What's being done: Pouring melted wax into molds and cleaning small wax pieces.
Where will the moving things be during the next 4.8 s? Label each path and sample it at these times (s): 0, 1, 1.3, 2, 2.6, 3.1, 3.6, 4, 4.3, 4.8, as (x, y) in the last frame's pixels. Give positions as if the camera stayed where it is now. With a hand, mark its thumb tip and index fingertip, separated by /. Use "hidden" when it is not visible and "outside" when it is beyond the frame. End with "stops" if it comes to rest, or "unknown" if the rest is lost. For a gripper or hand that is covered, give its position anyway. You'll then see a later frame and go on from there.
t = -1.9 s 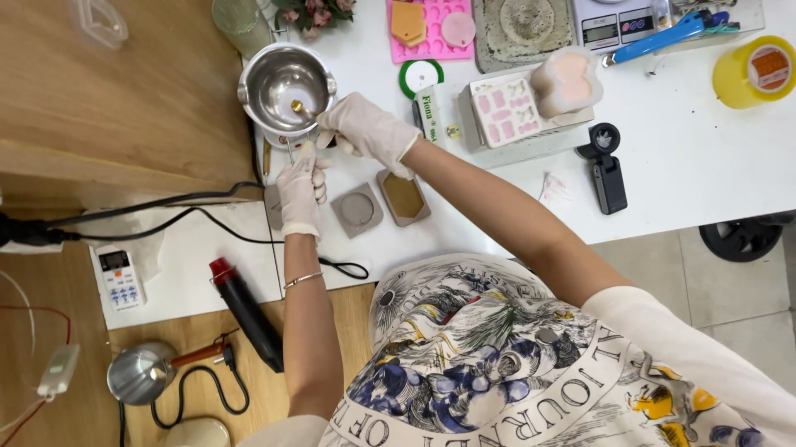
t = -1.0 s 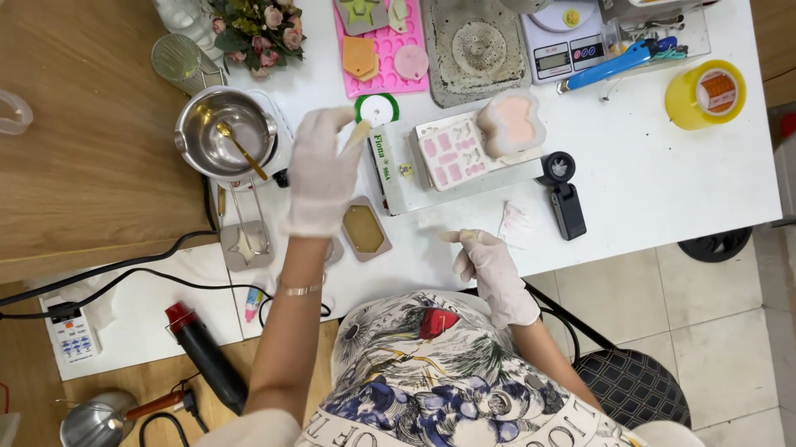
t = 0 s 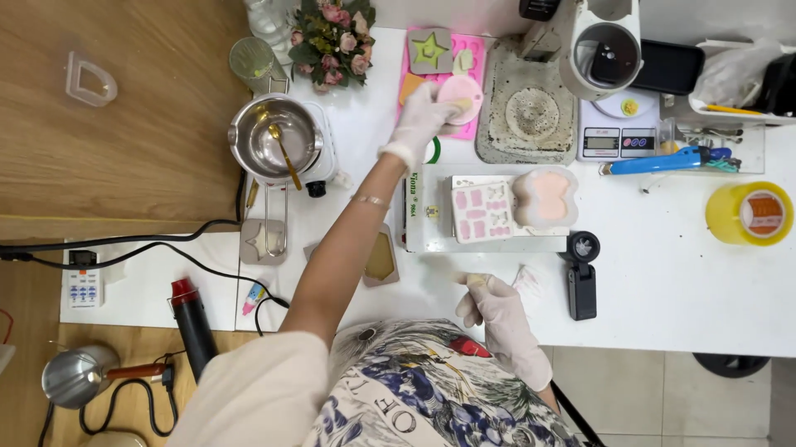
round pink wax disc: (460, 98) (377, 228) (378, 228) (386, 235) (387, 242) (388, 243) (391, 242) (389, 243) (379, 232) (382, 208)
torn pink wax chunk: hidden hidden hidden hidden hidden hidden hidden hidden (428, 205) (442, 192)
left hand: (460, 109)/(454, 95) (383, 208)/(394, 196) (384, 205)/(391, 195) (394, 207)/(397, 206) (388, 207)/(394, 207) (384, 204)/(393, 210) (394, 208)/(398, 200) (387, 204)/(379, 203) (381, 189)/(379, 189) (386, 198)/(375, 185)
right hand: (477, 279)/(460, 282) (402, 213)/(404, 213) (404, 204)/(401, 202) (417, 217)/(408, 207) (423, 224)/(405, 210) (428, 229)/(415, 207) (409, 208)/(404, 198) (409, 204)/(411, 209) (394, 227)/(406, 179) (410, 206)/(429, 191)

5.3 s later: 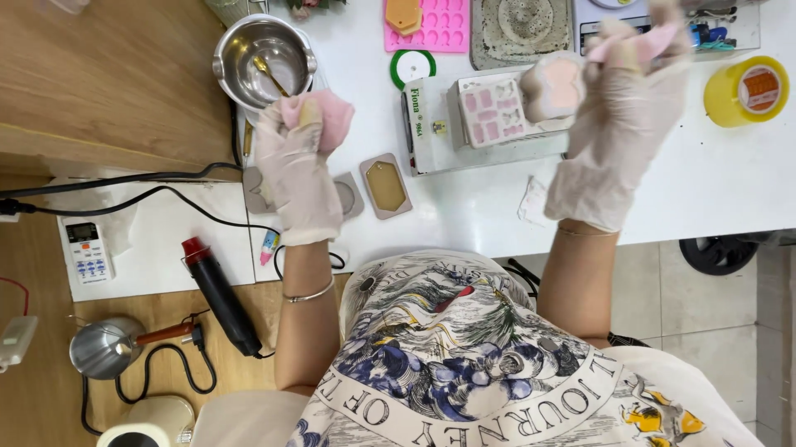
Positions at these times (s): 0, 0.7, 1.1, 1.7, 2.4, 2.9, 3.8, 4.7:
round pink wax disc: (318, 119) (295, 190) (299, 174) (392, 192) (377, 157) (280, 173) (333, 183) (290, 185)
torn pink wax chunk: (632, 47) (364, 73) (275, 82) stops
left hand: (307, 104)/(300, 110) (299, 203)/(277, 178) (287, 181)/(278, 156) (393, 177)/(387, 171) (365, 149)/(359, 143) (268, 179)/(259, 165) (335, 178)/(331, 170) (304, 182)/(283, 158)
right hand: (624, 29)/outside (277, 58)/(277, 54) (295, 90)/(285, 84) (394, 176)/(394, 177) (419, 143)/(422, 134) (298, 71)/(295, 59) (338, 182)/(334, 173) (286, 45)/(275, 26)

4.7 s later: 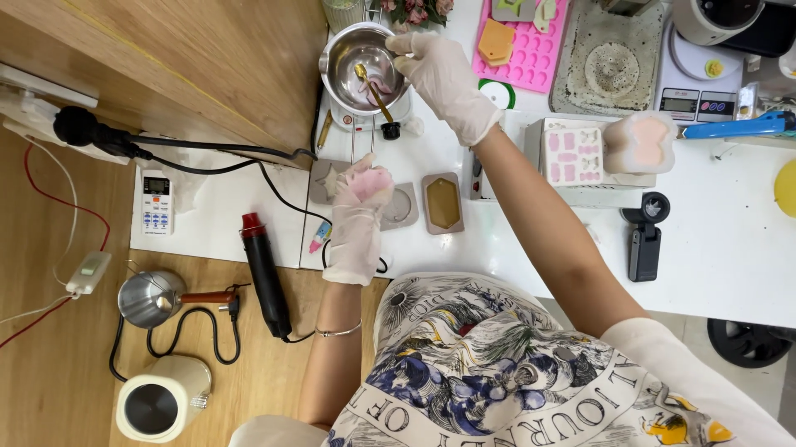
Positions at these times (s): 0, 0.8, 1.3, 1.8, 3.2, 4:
round pink wax disc: (369, 185) (441, 126) (449, 91) (486, 67) (591, 83) (591, 83)
white multi-cavity silicone mold: (575, 155) (575, 155) (575, 155) (575, 155) (591, 170) (645, 225)
left hand: (387, 186)/(371, 160) (435, 123)/(434, 117) (436, 96)/(440, 87) (480, 84)/(477, 64) (553, 210)/(550, 131) (602, 210)/(588, 190)

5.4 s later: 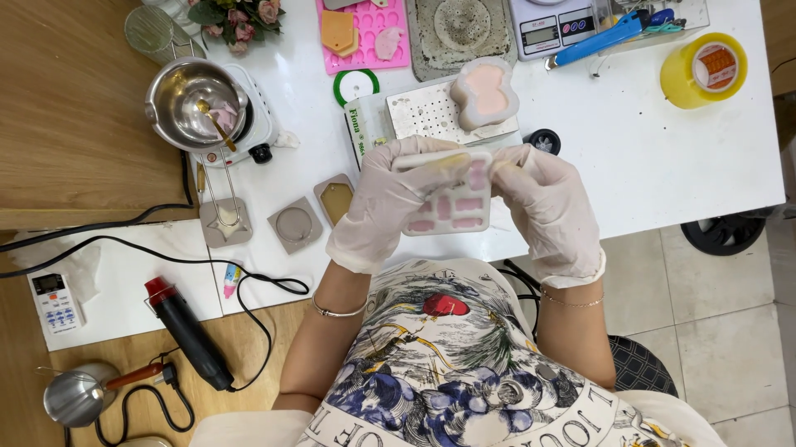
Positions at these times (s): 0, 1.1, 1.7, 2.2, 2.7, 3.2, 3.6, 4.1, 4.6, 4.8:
white multi-cavity silicone mold: (445, 192) (450, 181) (440, 152) (452, 162) (460, 175) (460, 185) (453, 176) (434, 136) (387, 126) (364, 141)
small pink wax bow: (478, 173) (473, 160) (451, 129) (465, 140) (482, 152) (487, 162) (474, 150) (460, 138) (449, 128) (433, 128)
left hand: (460, 164)/(463, 155) (459, 140)/(461, 149) (431, 128)/(429, 115) (447, 139)/(450, 136) (455, 138)/(461, 144) (462, 152)/(469, 154) (466, 135)/(473, 140) (458, 91)/(435, 107) (402, 86)/(390, 107) (370, 100)/(373, 113)
right hand: (501, 166)/(494, 169) (513, 137)/(485, 138) (473, 149)/(501, 102) (456, 155)/(477, 126) (474, 171)/(483, 150) (475, 175)/(476, 152) (477, 158)/(473, 148) (475, 120)/(458, 125) (477, 108)/(431, 115) (452, 123)/(417, 122)

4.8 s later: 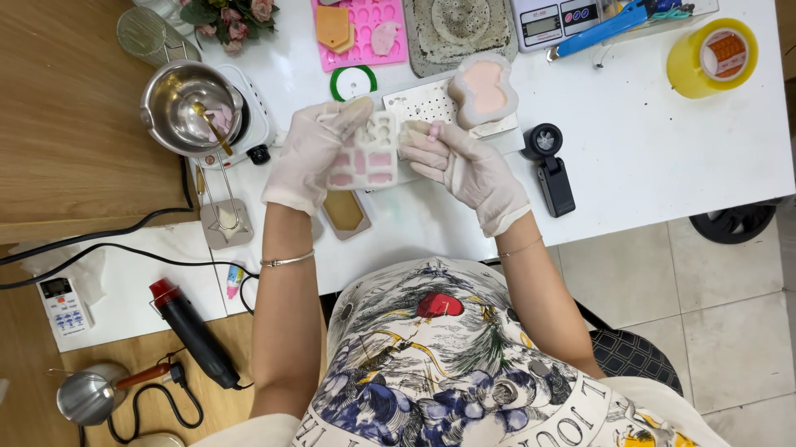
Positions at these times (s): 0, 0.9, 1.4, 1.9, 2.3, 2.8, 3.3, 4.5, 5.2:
white multi-cavity silicone mold: (362, 151) (384, 192) (412, 202) (431, 229) (490, 228) (487, 227) (516, 193) (466, 153) (473, 172)
small pink wax bow: (433, 129) (441, 127) (446, 125) (434, 104) stops
small pink wax bow: hidden hidden hidden hidden hidden hidden hidden (499, 125) (512, 147)
left hand: (368, 106)/(371, 118) (398, 153)/(393, 159) (423, 154)/(421, 153) (451, 180)/(450, 179) (521, 186)/(517, 178) (532, 184)/(527, 189) (541, 141)/(543, 145) (459, 117)/(466, 121) (459, 128)/(476, 130)
right hand: (452, 125)/(416, 124) (428, 129)/(425, 147) (456, 126)/(436, 130) (488, 122)/(489, 91) (540, 63)/(590, 15) (549, 30)/outside unknown

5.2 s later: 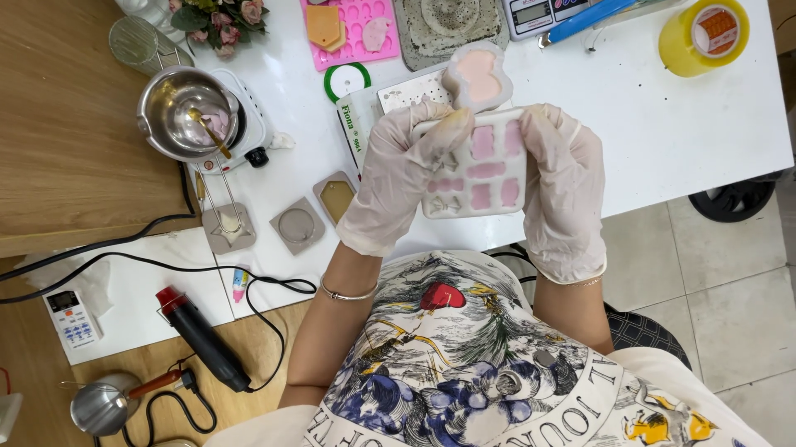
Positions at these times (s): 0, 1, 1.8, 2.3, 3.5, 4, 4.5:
white multi-cavity silicone mold: (474, 164) (455, 131) (400, 135) (356, 153) (425, 185) (434, 178) (445, 182)
small pink wax bow: (512, 137) (472, 115) (429, 118) (418, 114) (417, 123) hidden hidden
left hand: (457, 120)/(474, 121) (455, 105)/(453, 111) (391, 94)/(380, 115) (329, 119)/(337, 130) (419, 148)/(424, 139) (425, 127)/(437, 146) (437, 130)/(436, 148)
right hand: (537, 116)/(519, 130) (463, 137)/(495, 86) (441, 110)/(431, 114) (415, 124)/(418, 115) (451, 144)/(444, 150) (464, 141)/(456, 143) (477, 138)/(461, 140)

